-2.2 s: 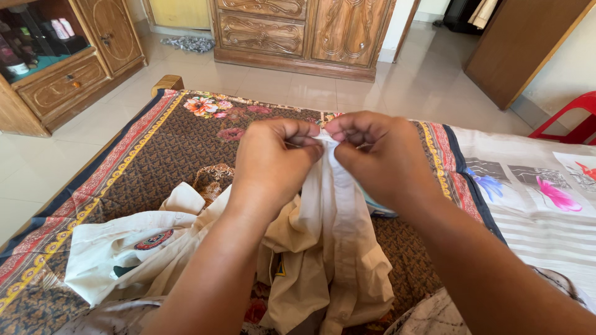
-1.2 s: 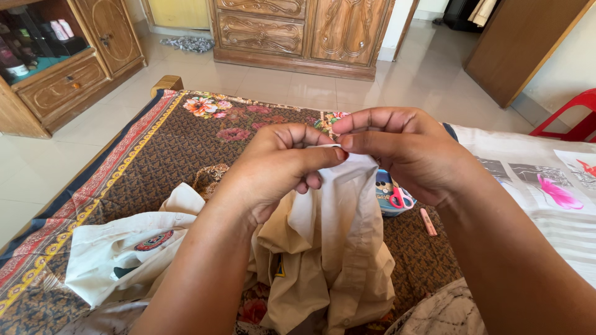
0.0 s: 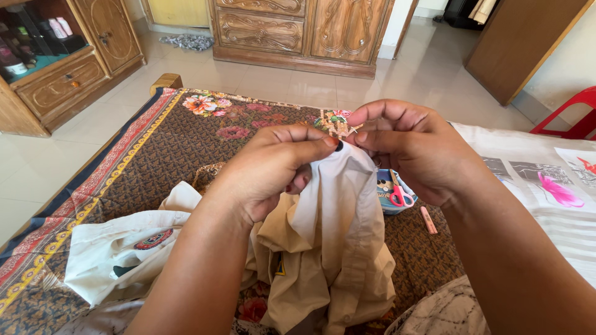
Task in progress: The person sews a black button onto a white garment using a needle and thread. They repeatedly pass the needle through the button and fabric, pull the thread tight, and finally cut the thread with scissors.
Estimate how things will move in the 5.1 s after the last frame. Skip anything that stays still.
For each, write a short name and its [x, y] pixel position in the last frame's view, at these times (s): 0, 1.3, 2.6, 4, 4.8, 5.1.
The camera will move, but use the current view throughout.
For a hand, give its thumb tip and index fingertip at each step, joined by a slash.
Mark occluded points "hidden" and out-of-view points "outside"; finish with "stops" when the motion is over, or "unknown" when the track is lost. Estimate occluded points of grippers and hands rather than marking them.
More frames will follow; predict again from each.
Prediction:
black button: [338, 145] [336, 142] hidden [353, 148] [360, 147] hidden
sewing needle with white thread: [354, 129] hidden hidden [469, 69] hidden hidden
left hand: [329, 144]/[333, 148] [327, 138]/[333, 144] [349, 145]/[347, 136] [347, 143]/[347, 143] [353, 145]/[354, 144] [347, 147]/[345, 144]
right hand: [363, 134]/[352, 121] [362, 150]/[349, 143] [366, 146]/[349, 141] [458, 74]/[455, 71] [453, 71]/[458, 68] [367, 145]/[355, 141]

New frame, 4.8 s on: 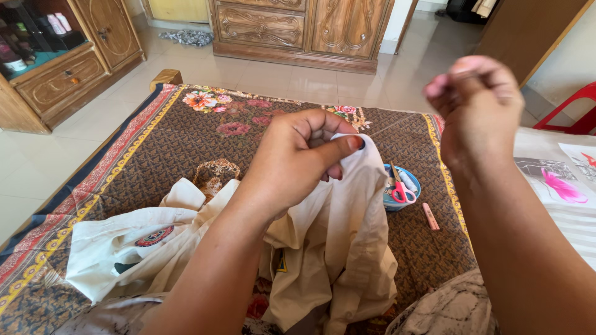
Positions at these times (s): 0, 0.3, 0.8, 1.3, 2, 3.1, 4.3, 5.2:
black button: [361, 144] hidden hidden hidden hidden [331, 124] [333, 122] [341, 124]
left hand: [354, 141]/[355, 141] [349, 144]/[346, 141] [338, 133]/[336, 129] [334, 133]/[333, 125] [326, 138]/[331, 152] [316, 126]/[321, 133] [318, 118]/[316, 128] [333, 123]/[338, 123]
right hand: [456, 67]/[461, 64] [368, 142]/[357, 138] [368, 154]/[357, 150] [359, 156]/[345, 149] [356, 163]/[341, 155] [349, 146]/[335, 135] [354, 144]/[338, 129] [361, 137]/[340, 131]

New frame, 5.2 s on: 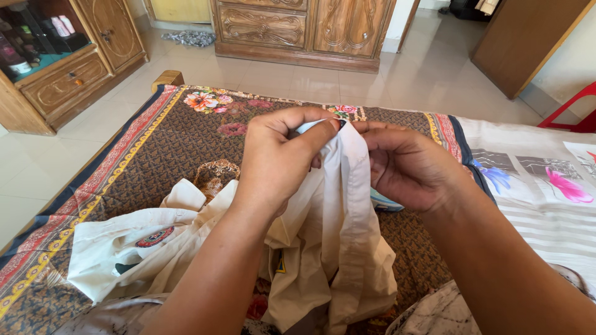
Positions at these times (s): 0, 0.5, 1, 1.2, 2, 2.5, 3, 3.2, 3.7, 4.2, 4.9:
white shirt: [320, 223] [320, 223] [321, 224] [320, 223] [320, 221] [324, 221] [332, 222] [333, 223] [330, 225] [329, 224] [328, 230]
black button: [341, 123] [341, 121] [336, 118] [336, 116] [340, 113] [339, 115] [342, 128] [341, 131] [337, 133] [336, 132] [356, 148]
sewing needle with white thread: hidden hidden hidden hidden hidden hidden [354, 123] [356, 131] [352, 136] [356, 128] [360, 119]
left hand: [333, 122]/[338, 122] [334, 121]/[335, 122] [330, 119]/[331, 118] [328, 118]/[326, 115] [331, 119]/[330, 109] [338, 127]/[335, 103] [337, 125]/[333, 118] [336, 126]/[332, 118] [332, 127]/[327, 114] [331, 128]/[325, 119] [347, 153]/[344, 143]
right hand: [361, 136]/[340, 130] [358, 137]/[338, 130] [354, 140]/[332, 129] [357, 137]/[336, 128] [361, 134]/[345, 127] [371, 127]/[354, 119] [383, 138]/[367, 125] [381, 141]/[365, 130] [375, 145]/[359, 134] [364, 144]/[354, 135] [370, 131]/[362, 131]

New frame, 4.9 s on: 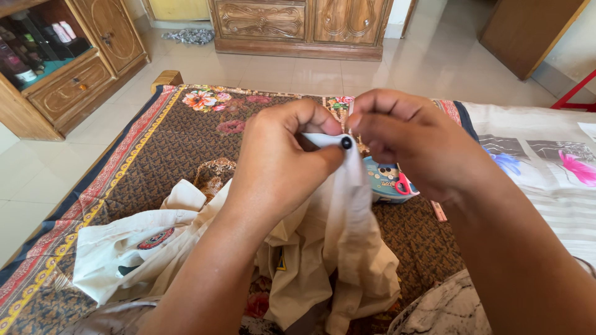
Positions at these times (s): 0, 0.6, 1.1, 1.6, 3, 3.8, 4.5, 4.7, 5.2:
white shirt: [320, 228] [322, 236] [321, 236] [321, 236] [318, 236] [322, 234] [322, 212] [327, 194] [319, 215]
black button: [346, 142] [362, 169] [364, 166] [359, 165] hidden hidden hidden hidden hidden
sewing needle with white thread: [350, 112] hidden hidden hidden [498, 70] [498, 21] outside outside outside
left hand: [337, 149]/[334, 138] [353, 152]/[361, 157] [354, 149]/[361, 156] [350, 148]/[356, 155] [340, 164]/[344, 164] [342, 154]/[343, 148] [308, 83]/[307, 77] [312, 36]/[308, 39] [304, 92]/[302, 82]
right hand: [360, 124]/[353, 124] [402, 96]/[389, 94] [409, 103]/[402, 101] [436, 87]/[434, 78] [486, 74]/[488, 72] outside outside outside outside

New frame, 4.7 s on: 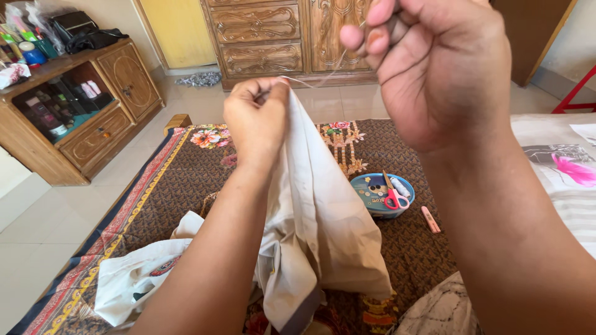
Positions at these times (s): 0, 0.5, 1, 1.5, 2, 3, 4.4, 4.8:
white shirt: [312, 214] [308, 233] [309, 235] [312, 226] [316, 224] [317, 227] [309, 240] [309, 250]
black button: hidden hidden hidden hidden hidden hidden [316, 137] [336, 171]
sewing needle with white thread: [376, 15] [366, 38] [357, 57] [318, 117] [323, 119] [318, 118] [306, 125] [312, 134]
left hand: [283, 82]/[281, 84] [284, 126]/[282, 118] [300, 128]/[298, 113] [309, 124]/[302, 99] [310, 116]/[290, 84] [319, 124]/[292, 90] [307, 132]/[317, 139] [332, 165]/[331, 175]
right hand: outside/[402, 2] [434, 0]/[422, 3] [368, 59]/[362, 55] [328, 126]/[322, 120] [334, 128]/[328, 122] [333, 126]/[331, 118] [337, 149]/[322, 131] [343, 156]/[325, 154]

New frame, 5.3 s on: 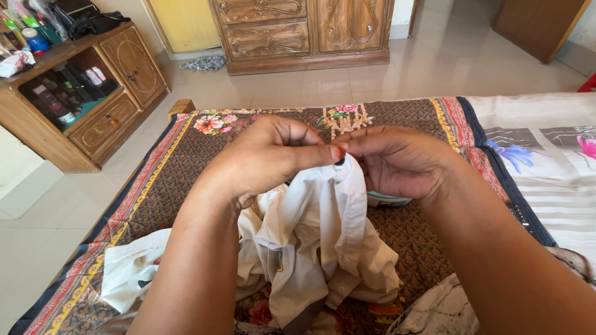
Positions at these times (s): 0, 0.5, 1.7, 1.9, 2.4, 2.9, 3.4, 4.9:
white shirt: [313, 238] [314, 238] [297, 247] [287, 252] [292, 244] [296, 236] [302, 241] [301, 240]
black button: [339, 160] [331, 156] [327, 165] [319, 171] [319, 166] hidden hidden hidden
sewing needle with white thread: [325, 127] [332, 137] hidden hidden hidden [429, 33] hidden hidden
left hand: [338, 155]/[331, 161] [323, 149]/[323, 159] [311, 153]/[319, 156] [312, 158]/[322, 160] [307, 155]/[312, 164] [311, 157]/[314, 156] [288, 155]/[293, 151] [278, 145]/[275, 135]
right hand: [346, 142]/[330, 150] [337, 129]/[332, 136] [347, 13]/[341, 2] outside outside [423, 44]/[422, 37] [433, 29]/[429, 22] outside/[435, 5]

